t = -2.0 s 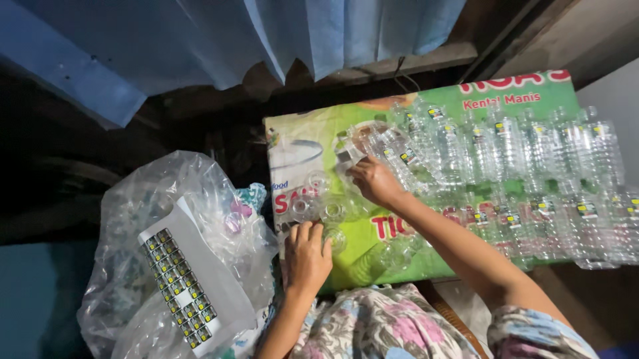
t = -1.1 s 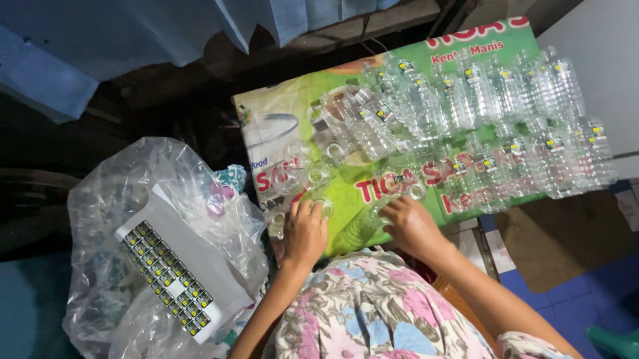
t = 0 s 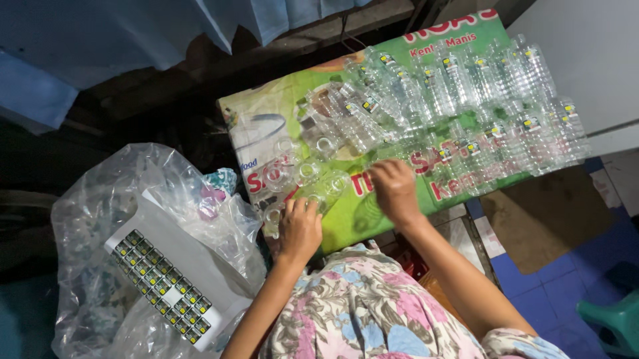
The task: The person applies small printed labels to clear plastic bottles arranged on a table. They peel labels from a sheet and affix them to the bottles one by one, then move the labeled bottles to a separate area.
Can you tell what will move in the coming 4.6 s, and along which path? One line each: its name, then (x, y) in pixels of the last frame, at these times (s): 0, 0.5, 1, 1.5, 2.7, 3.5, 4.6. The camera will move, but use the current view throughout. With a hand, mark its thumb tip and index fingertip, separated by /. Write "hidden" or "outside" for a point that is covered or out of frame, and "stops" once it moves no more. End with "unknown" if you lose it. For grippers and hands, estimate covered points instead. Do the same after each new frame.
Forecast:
clear plastic bottle with label: (381, 189) (397, 172) (404, 149) stops
clear plastic bottle: (329, 189) (329, 189) (329, 189) (329, 189) hidden hidden (395, 181)
left hand: (321, 217)/(316, 206) (319, 218)/(315, 206) (320, 219)/(316, 206) (331, 202)/(326, 190) (371, 93)/(352, 83) (391, 146)/(377, 124) (372, 165)/(370, 143)
right hand: (373, 174)/(369, 168) (403, 185)/(401, 172) (356, 215)/(351, 208) (378, 188)/(377, 176) (403, 138)/(406, 128) (396, 170)/(384, 153) (401, 202)/(403, 164)

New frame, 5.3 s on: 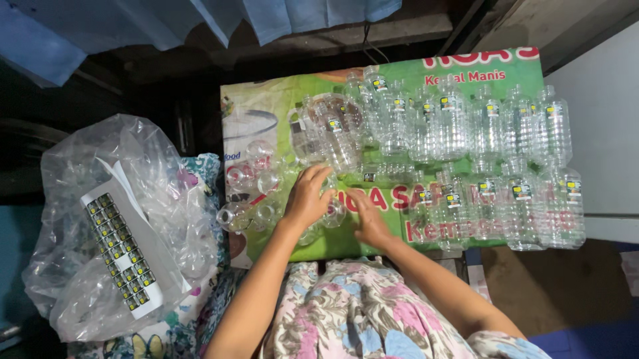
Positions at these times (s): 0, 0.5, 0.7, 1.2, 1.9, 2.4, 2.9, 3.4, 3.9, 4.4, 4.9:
clear plastic bottle with label: (387, 173) (390, 169) (388, 173) (367, 190) (380, 174) (385, 170) (384, 170) (386, 164) stops
clear plastic bottle with label: (338, 139) (338, 139) (338, 139) (342, 129) (348, 124) (362, 143) (355, 161) (358, 162) stops
left hand: (331, 192)/(329, 169) (333, 179)/(328, 159) (334, 172)/(330, 153) (348, 137)/(320, 112) (352, 122)/(313, 103) (366, 161)/(358, 126) (362, 166)/(364, 146) (370, 170)/(366, 145) (408, 181)/(406, 171) (451, 211)/(451, 205) (531, 213)/(506, 193)
right hand: (352, 222)/(350, 190) (376, 179)/(368, 157) (376, 185)/(368, 162) (375, 202)/(361, 170) (380, 185)/(389, 151) (377, 181)/(398, 147) (377, 181)/(397, 152) (377, 177)/(406, 148) (474, 183)/(483, 176) (589, 210)/(625, 204) (577, 215)/(612, 198)

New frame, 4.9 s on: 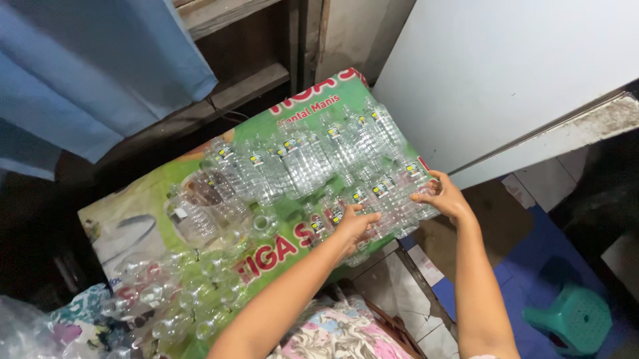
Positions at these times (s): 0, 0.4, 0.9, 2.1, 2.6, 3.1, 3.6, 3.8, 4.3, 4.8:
bunch of clear labeled bottles: (401, 199) (401, 201) (399, 208) (285, 273) (275, 269) (268, 263) (252, 267) stops
clear plastic bottle with label: (266, 175) (266, 175) (266, 175) (266, 175) (266, 175) (266, 175) (266, 175) (266, 175) (257, 174) (222, 233)
left hand: (380, 216)/(362, 206) (391, 210)/(366, 200) (389, 217)/(374, 201) (282, 301)/(250, 281) (276, 289)/(245, 276) (275, 299)/(243, 286) (277, 308)/(272, 298) (256, 293)/(256, 285) (222, 282)/(224, 273) (195, 261)/(180, 247)
right hand: (413, 199)/(431, 172) (414, 196)/(428, 169) (417, 209)/(423, 172) (286, 270)/(283, 240) (275, 289)/(265, 274) (246, 291)/(233, 285) (230, 271)/(221, 260) (220, 215)/(224, 181) (219, 196)/(238, 164) (249, 284)/(242, 232)

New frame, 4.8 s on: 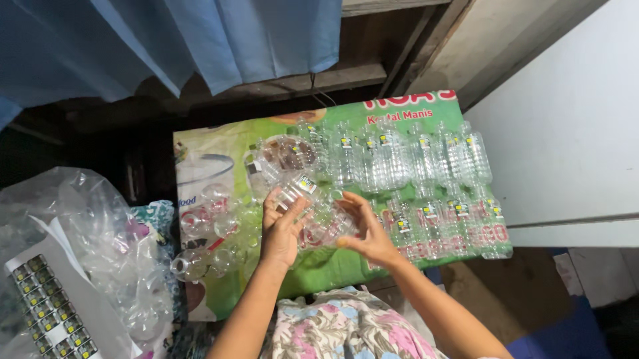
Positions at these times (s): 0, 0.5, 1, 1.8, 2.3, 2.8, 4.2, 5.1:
clear plastic bottle with label: (297, 192) (278, 224) (297, 249) (326, 272) (323, 265) (312, 263) hidden (282, 245)
clear plastic bottle with label: (424, 158) (424, 158) (417, 153) (355, 257) (351, 256) (327, 258) stops
clear plastic bottle with label: (261, 175) (261, 175) (261, 175) (261, 175) (261, 175) (261, 175) (263, 166) (265, 147)
clear plastic bottle with label: (291, 166) (291, 166) (291, 166) (291, 166) (291, 166) (291, 166) (290, 153) (295, 140)
left hand: (298, 203)/(281, 187) (284, 240)/(244, 208) (302, 275)/(279, 226) (318, 289)/(314, 256) (318, 287)/(308, 251) (302, 279)/(303, 260) (270, 153)/(239, 147) (261, 139)/(263, 138)
right hand: (339, 243)/(345, 195) (371, 164)/(407, 140) (397, 169)/(413, 149) (337, 273)/(357, 246) (336, 274)/(354, 247) (374, 261)/(375, 241) (279, 137)/(299, 101) (285, 117)/(294, 119)

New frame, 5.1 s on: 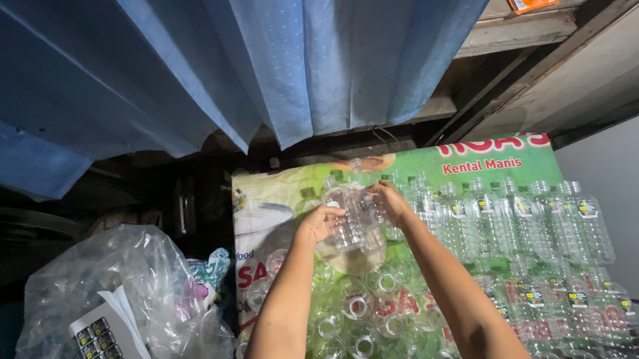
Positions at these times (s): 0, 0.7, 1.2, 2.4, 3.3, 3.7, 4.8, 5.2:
clear plastic bottle with label: (343, 216) (353, 217) (349, 233) (338, 250) stops
clear plastic bottle with label: (369, 199) (400, 203) (400, 217) (388, 205) (309, 250) (310, 257) (403, 271) (403, 271)
clear plastic bottle with label: (497, 321) (497, 321) (497, 321) (497, 321) (497, 321) (497, 321) (497, 321) (484, 310)
left hand: (342, 211)/(342, 205) (349, 237)/(350, 196) (350, 250)/(356, 201) (363, 224)/(356, 187) (306, 265)/(280, 224) (287, 285)/(264, 255) outside outside
right hand: (371, 187)/(376, 182) (418, 213)/(400, 193) (418, 226)/(400, 201) (402, 244)/(400, 195) (298, 263)/(297, 243) (301, 267)/(295, 250) (519, 349)/(544, 336) (483, 349)/(526, 321)

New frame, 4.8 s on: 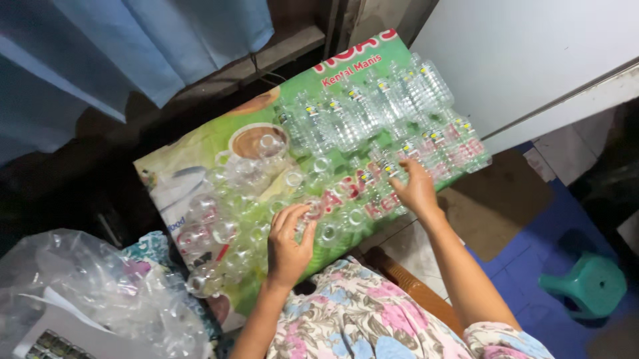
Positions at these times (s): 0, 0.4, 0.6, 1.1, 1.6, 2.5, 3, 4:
clear plastic bottle with label: (397, 179) (383, 180) (378, 177) (371, 185) (373, 192) (366, 172) (346, 172) (314, 180)
left hand: (312, 223)/(307, 208) (346, 214)/(340, 200) (355, 212)/(349, 199) (356, 217)/(350, 205) (356, 218)/(349, 205) (387, 181)/(370, 152) (366, 172)/(350, 149) (326, 179)/(305, 163)
right hand: (391, 180)/(403, 162) (375, 197)/(393, 161) (369, 202)/(387, 161) (355, 166)/(365, 152) (355, 171)/(362, 157) (392, 176)/(381, 154) (374, 147)/(366, 141) (335, 181)/(338, 170)

